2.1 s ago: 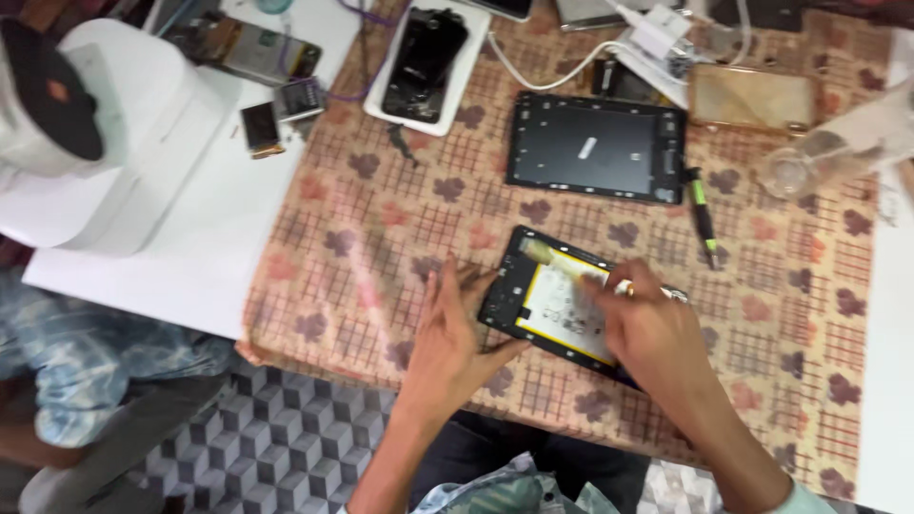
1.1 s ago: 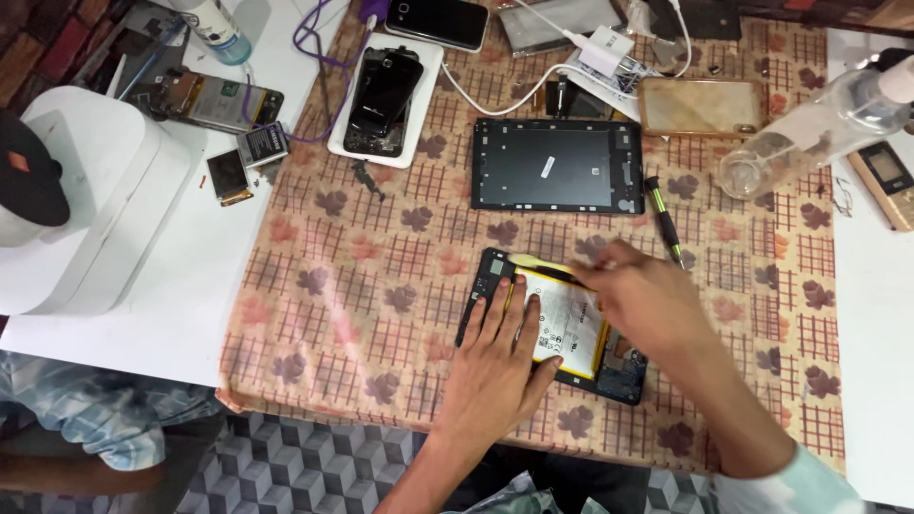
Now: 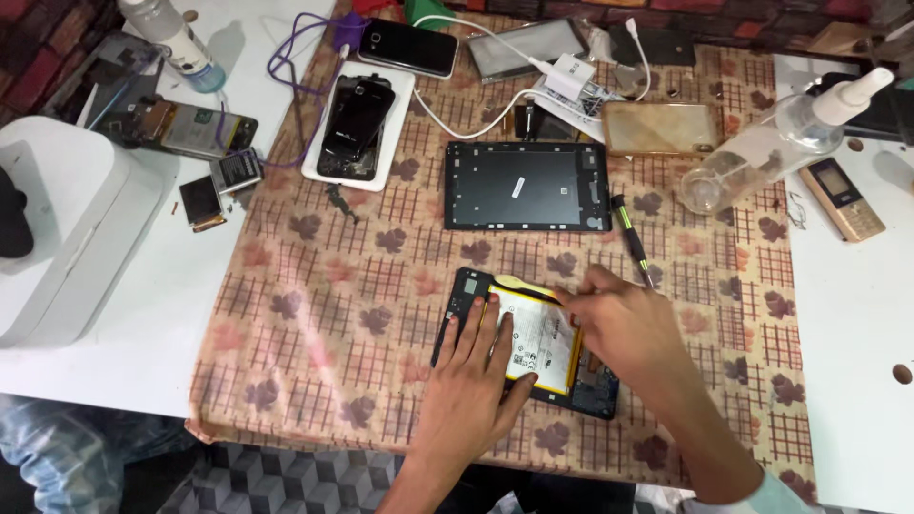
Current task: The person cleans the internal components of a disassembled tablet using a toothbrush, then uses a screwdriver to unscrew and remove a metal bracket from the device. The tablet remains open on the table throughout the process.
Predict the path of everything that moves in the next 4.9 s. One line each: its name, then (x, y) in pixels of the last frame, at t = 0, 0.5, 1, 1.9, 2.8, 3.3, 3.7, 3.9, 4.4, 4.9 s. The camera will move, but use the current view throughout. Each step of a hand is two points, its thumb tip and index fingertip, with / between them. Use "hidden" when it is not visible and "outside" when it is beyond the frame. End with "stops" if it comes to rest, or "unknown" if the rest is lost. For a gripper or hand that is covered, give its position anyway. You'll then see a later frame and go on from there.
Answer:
yellow-orange toothbrush: (557, 294) (564, 296) (555, 295) (550, 301) (545, 289) (524, 286) (572, 293) (598, 306) (622, 317) (642, 330)
right hand: (597, 319)/(573, 304) (581, 317)/(558, 299) (587, 322)/(558, 295) (565, 310)/(554, 300) (559, 296)/(556, 294) (547, 294)/(540, 293) (586, 307)/(573, 301) (621, 322)/(616, 321) (630, 328)/(619, 325) (671, 352)/(639, 328)

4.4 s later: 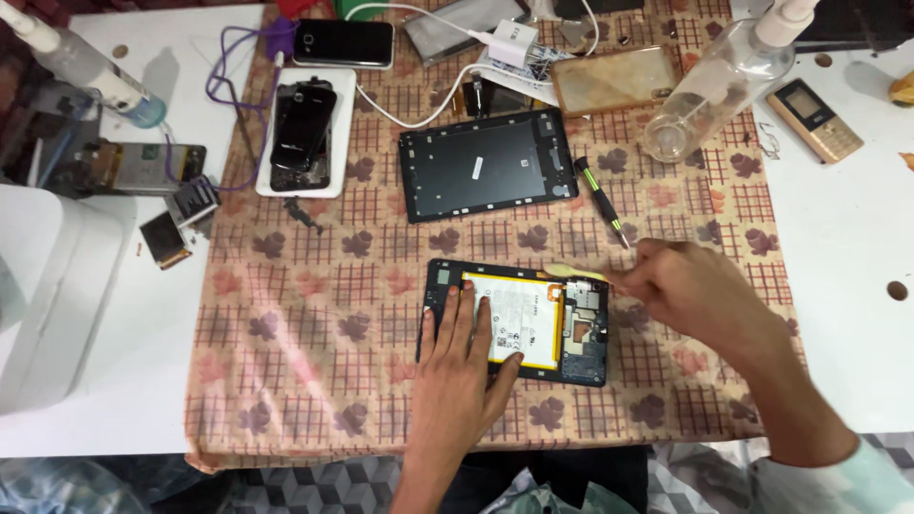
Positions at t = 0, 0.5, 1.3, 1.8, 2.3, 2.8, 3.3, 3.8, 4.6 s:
yellow-orange toothbrush: (606, 278) (628, 288) (596, 293) (589, 285) (611, 289) (480, 371) (477, 377) (483, 383) (542, 392)
opened tablet with exposed battery: (516, 321) (515, 321) (514, 323) (513, 323) (513, 327) (510, 322) (506, 332) (498, 334) (508, 327)
left hand: (517, 355)/(481, 302) (518, 356)/(480, 303) (518, 354)/(481, 301) (518, 356)/(481, 303) (481, 356)/(476, 306) (406, 366)/(424, 312) (422, 383)/(381, 298) (422, 384)/(392, 304) (428, 360)/(413, 313)
right hand: (614, 289)/(603, 287) (660, 307)/(625, 287) (629, 306)/(608, 300) (622, 315)/(599, 287) (659, 330)/(609, 292) (508, 397)/(487, 379) (510, 408)/(488, 387) (509, 405)/(494, 390) (558, 405)/(541, 386)

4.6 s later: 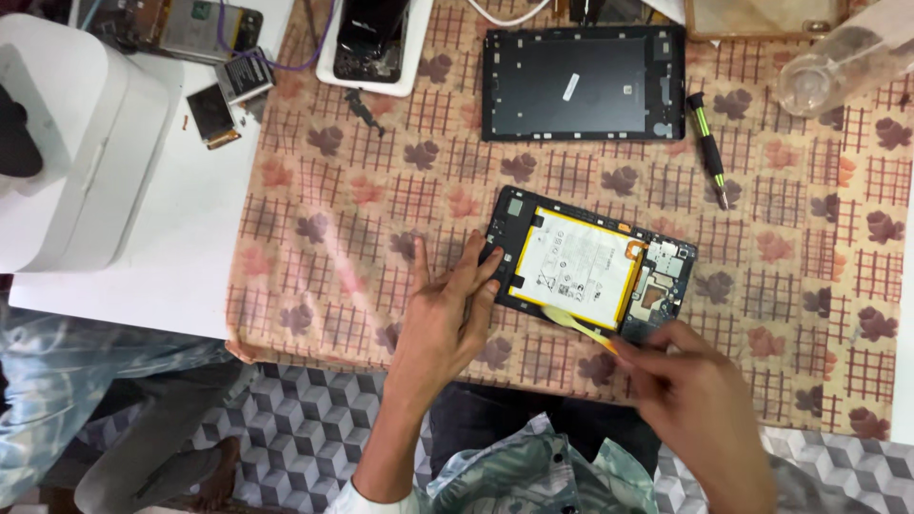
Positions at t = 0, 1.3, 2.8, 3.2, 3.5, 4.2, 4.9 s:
yellow-orange toothbrush: (606, 343) (644, 358) (624, 356) (573, 337) (581, 340) (577, 330) (541, 317)
left hand: (489, 290)/(479, 237) (497, 298)/(476, 242) (492, 296)/(481, 246) (493, 295)/(492, 255) (490, 295)/(484, 252) (484, 303)/(478, 248) (485, 303)/(479, 244)
right hand: (622, 359)/(607, 337) (662, 373)/(648, 352) (651, 374)/(647, 364) (598, 367)/(583, 343) (600, 349)/(597, 344) (594, 342)/(585, 339) (574, 348)/(567, 339)

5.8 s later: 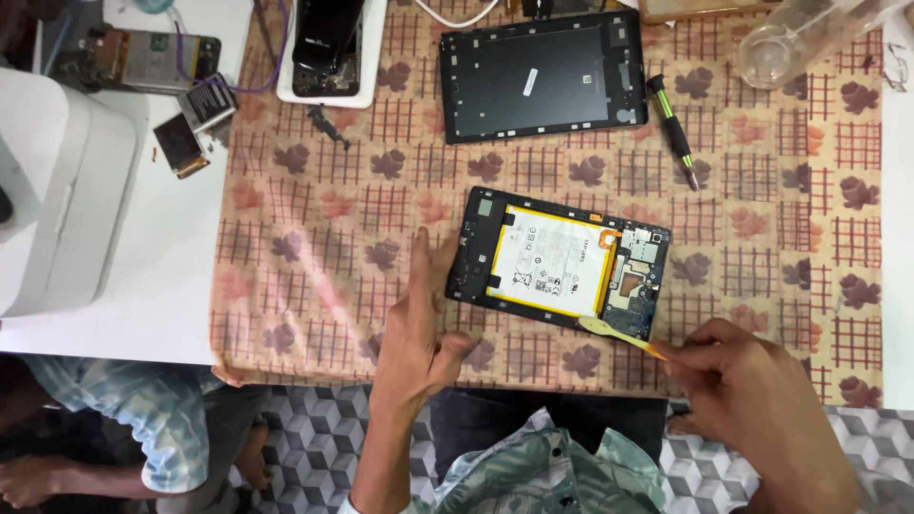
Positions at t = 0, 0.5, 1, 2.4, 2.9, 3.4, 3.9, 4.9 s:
yellow-orange toothbrush: (646, 347) (616, 323) (588, 330) (776, 234) (676, 243) (643, 223) (653, 217) (607, 207)
left hand: (463, 329)/(422, 231) (450, 358)/(421, 227) (477, 349)/(448, 229) (593, 346)/(573, 224) (615, 334)/(567, 199) (593, 313)/(487, 177) (506, 280)/(458, 196) (507, 274)/(464, 199)
right hand: (656, 358)/(656, 345) (635, 336)/(633, 327) (622, 358)/(607, 334) (784, 263)/(776, 245) (704, 278)/(673, 272) (681, 252)/(667, 230) (742, 257)/(695, 229) (669, 227)/(641, 214)

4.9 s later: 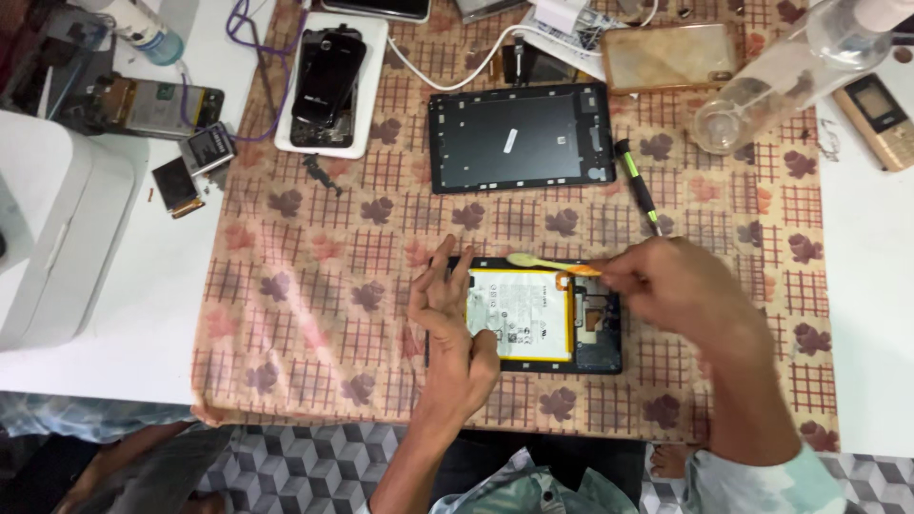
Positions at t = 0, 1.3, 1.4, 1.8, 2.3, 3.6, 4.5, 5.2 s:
yellow-orange toothbrush: (574, 268) (618, 265) (631, 281) (590, 381) (732, 217) (743, 208) stops
black and green screwdriver: (638, 187) (638, 187) (638, 187) (638, 187) (638, 187) (701, 310) (673, 328) (671, 329)
opened tablet with exposed battery: (524, 314) (528, 313) (527, 311) (530, 314) (526, 318) (538, 277) (531, 313) (534, 320)
left hand: (480, 333)/(438, 265) (518, 318)/(470, 255) (515, 317)/(472, 253) (524, 331)/(481, 256) (566, 344)/(546, 276) (539, 321)/(545, 228) (542, 336)/(532, 248) (546, 341)/(533, 253)
right hand: (630, 289)/(605, 276) (666, 289)/(642, 281) (674, 316)/(656, 312) (638, 397)/(608, 375) (763, 254)/(768, 234) (661, 316)/(748, 280) (645, 353)/(716, 321) (653, 361)/(704, 309)

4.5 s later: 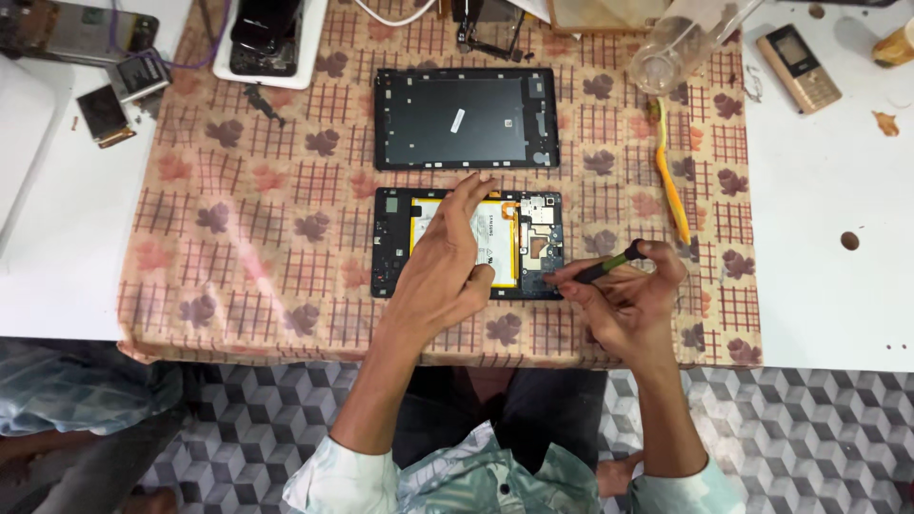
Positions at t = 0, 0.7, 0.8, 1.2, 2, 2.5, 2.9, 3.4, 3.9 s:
black and green screwdriver: (600, 267) (598, 265) (593, 260) (597, 266) (603, 256) (590, 259) (613, 251) (622, 249) (631, 250)
opened tablet with exposed battery: (467, 244) (469, 250) (470, 248) (475, 243) (472, 229) stops
left hand: (477, 268)/(468, 177) (481, 273)/(468, 183) (483, 271)/(473, 179) (491, 264)/(473, 177) (533, 277)/(511, 194) (540, 272)/(549, 237) (547, 289)/(546, 217) stops
right hand: (574, 287)/(632, 249) (578, 290)/(621, 235) (573, 290)/(618, 229) (580, 292)/(624, 238) (573, 276)/(627, 216) (569, 275)/(635, 215) (581, 276)/(648, 211) (591, 271)/(655, 203) (602, 266)/(678, 200)

